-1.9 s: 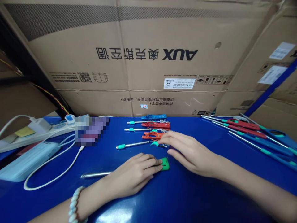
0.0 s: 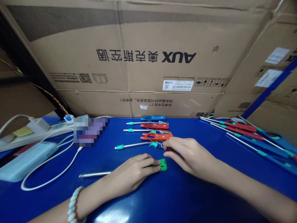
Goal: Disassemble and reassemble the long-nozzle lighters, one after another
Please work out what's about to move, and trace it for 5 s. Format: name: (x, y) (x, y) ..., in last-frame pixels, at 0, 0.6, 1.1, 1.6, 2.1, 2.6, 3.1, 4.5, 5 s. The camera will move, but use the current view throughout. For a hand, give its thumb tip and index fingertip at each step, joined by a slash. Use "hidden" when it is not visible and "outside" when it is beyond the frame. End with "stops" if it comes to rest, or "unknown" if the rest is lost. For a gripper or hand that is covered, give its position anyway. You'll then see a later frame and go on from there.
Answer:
green long-nozzle lighter: (161, 165) (161, 165) (156, 169) (129, 173) (185, 138) (213, 135) (219, 139) stops
small purple screwdriver: (166, 152) (167, 151) (166, 147) (161, 154) (210, 133) hidden hidden hidden (182, 127)
orange casing cover half: (157, 135) (157, 135) (157, 135) (157, 135) (157, 135) (157, 135) (157, 135) (164, 128) (157, 143)
orange casing base half: (155, 139) (155, 139) (155, 139) (155, 139) (155, 139) (155, 139) (155, 139) (165, 143) (164, 158)
metal nozzle with wires: (137, 144) (137, 144) (137, 144) (137, 144) (137, 144) (137, 144) (142, 143) (135, 148) (132, 162)
clear fuel tank: hidden hidden hidden (170, 145) (170, 145) (170, 145) (170, 145) (172, 151) (176, 168)
left hand: (152, 173)/(166, 170) (153, 172)/(165, 170) (152, 172)/(163, 165) (130, 153)/(138, 153) (130, 159)/(140, 160) (134, 151)/(140, 153) (138, 144)/(142, 145) (165, 167)/(172, 147) (167, 191)/(174, 164)
right hand: (166, 152)/(165, 153) (165, 152)/(164, 153) (160, 140)/(164, 144) (134, 185)/(134, 170) (184, 139)/(184, 140) (207, 132)/(211, 134) (180, 131)/(176, 131) (172, 134)/(171, 130) (165, 147)/(163, 140)

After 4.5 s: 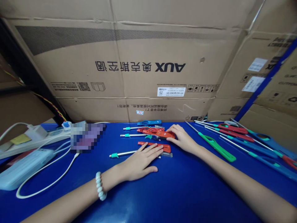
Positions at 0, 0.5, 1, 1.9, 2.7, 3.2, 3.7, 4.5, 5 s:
orange casing cover half: (158, 133) (152, 147) stops
orange casing base half: (159, 147) (156, 161) (154, 161) (153, 156) (155, 155) stops
metal nozzle with wires: (131, 152) (127, 167) (125, 168) (119, 166) stops
clear fuel tank: (167, 155) (170, 172) (169, 176) (169, 176) (167, 174) (169, 163) (170, 152) (173, 148) (163, 157)
left hand: (160, 171)/(167, 151) (161, 195)/(168, 168) (158, 192)/(166, 166) (145, 162)/(145, 166) (153, 164)/(153, 167) (157, 164)/(155, 166) (154, 152)/(156, 155) (157, 142)/(159, 145) (156, 154)/(155, 154)
right hand: (167, 138)/(166, 134) (160, 151)/(159, 145) (162, 151)/(158, 142) (162, 162)/(161, 156) (168, 179)/(169, 175) (170, 164)/(173, 164) (170, 153)/(172, 155) (172, 150)/(173, 151) (161, 159)/(163, 158)

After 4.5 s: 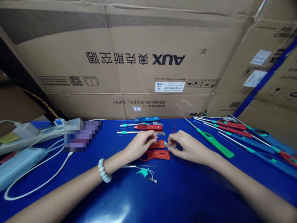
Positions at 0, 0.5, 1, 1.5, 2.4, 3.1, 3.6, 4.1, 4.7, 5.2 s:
metal nozzle with wires: (129, 166) (129, 166) (129, 166) (129, 166) (129, 166) (129, 166) (129, 166) (129, 166) (129, 166) (109, 166)
clear fuel tank: (170, 146) (161, 154) (161, 158) (161, 158) (159, 159) (157, 159) (157, 157) (160, 152) stops
left hand: (155, 140)/(156, 143) (153, 152)/(152, 152) (151, 153)/(149, 159) (147, 159)/(148, 164) (153, 156)/(148, 166) (154, 157)/(147, 168) (151, 154)/(149, 165) (150, 161)/(150, 165) (148, 166)/(149, 168) (146, 158)/(147, 163)
right hand: (170, 147)/(171, 148) (158, 156)/(160, 156) (159, 162)/(158, 160) (160, 161)/(158, 159) (157, 164)/(153, 160) (157, 163)/(152, 160) (157, 161)/(153, 160) (159, 155)/(156, 153) stops

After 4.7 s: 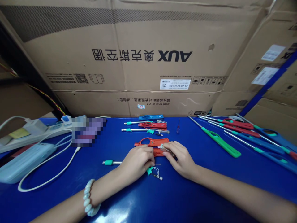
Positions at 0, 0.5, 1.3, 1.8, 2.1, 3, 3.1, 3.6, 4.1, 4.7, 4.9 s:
clear fuel tank: (166, 149) (166, 149) (165, 156) (164, 157) (163, 157) (163, 158) (162, 158) (162, 159) (162, 160) stops
left hand: (153, 163)/(154, 165) (151, 155)/(152, 160) (156, 155)/(157, 160) (157, 156)/(154, 163) (156, 157)/(153, 164) (156, 157)/(155, 165) stops
right hand: (164, 152)/(162, 149) (165, 152)/(162, 150) (164, 157)/(161, 158) (164, 158)/(162, 159) (163, 159)/(162, 161) (162, 160)/(161, 161) (162, 160)/(161, 161) (162, 161)/(160, 162) (161, 161)/(159, 163) (160, 163)/(160, 165) (160, 164)/(161, 166)

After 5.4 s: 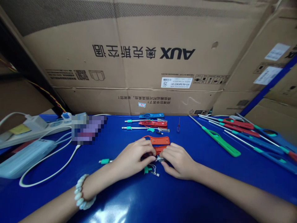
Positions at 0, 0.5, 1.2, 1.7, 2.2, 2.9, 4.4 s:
metal nozzle with wires: (111, 161) (135, 161) (134, 155) (134, 150) (134, 149) (135, 152) (135, 153)
clear fuel tank: (163, 159) (164, 156) (167, 153) (166, 145) (164, 148) (164, 150) (165, 151)
left hand: (155, 156)/(155, 159) (131, 157)/(135, 160) (136, 154)/(141, 156) (135, 149)/(145, 149) (134, 148)/(142, 150) (134, 151)/(142, 152) (136, 150)/(141, 155)
right hand: (162, 161)/(162, 163) (163, 158)/(163, 159) (167, 154)/(166, 157) (166, 146)/(164, 148) (163, 149)/(163, 150) (162, 151)/(163, 152) (162, 151)/(163, 153)

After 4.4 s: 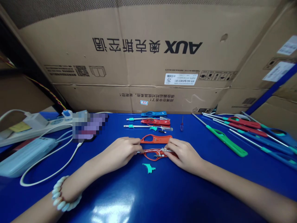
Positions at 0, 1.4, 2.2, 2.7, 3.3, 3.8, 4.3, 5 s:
metal nozzle with wires: (138, 152) (138, 153) (133, 152) (131, 152) (119, 152) (118, 154) stops
left hand: (139, 149)/(144, 154) (139, 151)/(145, 154) (144, 151)/(145, 153) (146, 152)/(150, 150) (146, 152)/(153, 155) stops
right hand: (165, 151)/(166, 152) (165, 150)/(167, 152) (166, 153)/(166, 154) (163, 158)/(161, 156) (163, 155)/(162, 154) (165, 150)/(164, 149) stops

